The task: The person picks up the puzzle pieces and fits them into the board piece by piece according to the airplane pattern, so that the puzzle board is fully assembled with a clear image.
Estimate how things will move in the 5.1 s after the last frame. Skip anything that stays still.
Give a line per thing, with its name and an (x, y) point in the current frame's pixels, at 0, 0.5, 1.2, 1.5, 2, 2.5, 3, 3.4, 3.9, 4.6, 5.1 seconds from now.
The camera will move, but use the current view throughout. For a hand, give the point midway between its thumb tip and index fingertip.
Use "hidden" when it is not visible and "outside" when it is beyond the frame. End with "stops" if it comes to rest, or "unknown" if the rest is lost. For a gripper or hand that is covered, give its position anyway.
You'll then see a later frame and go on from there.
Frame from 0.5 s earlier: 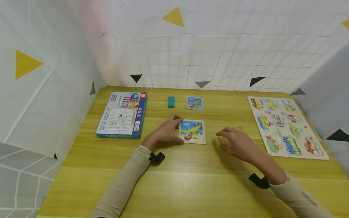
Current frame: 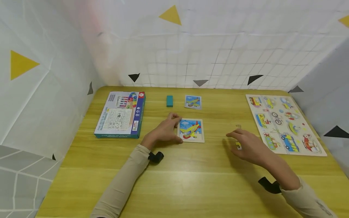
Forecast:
small yellow and blue puzzle piece: (239, 145) (239, 145) (241, 145) (238, 145) (230, 141) (224, 138) (218, 137) (214, 136) (207, 135) (198, 135) (198, 135)
right hand: (232, 143) (240, 146) (239, 146) (237, 146) (230, 142) (224, 140) (218, 139) (213, 139) (208, 138) (200, 138) (200, 138)

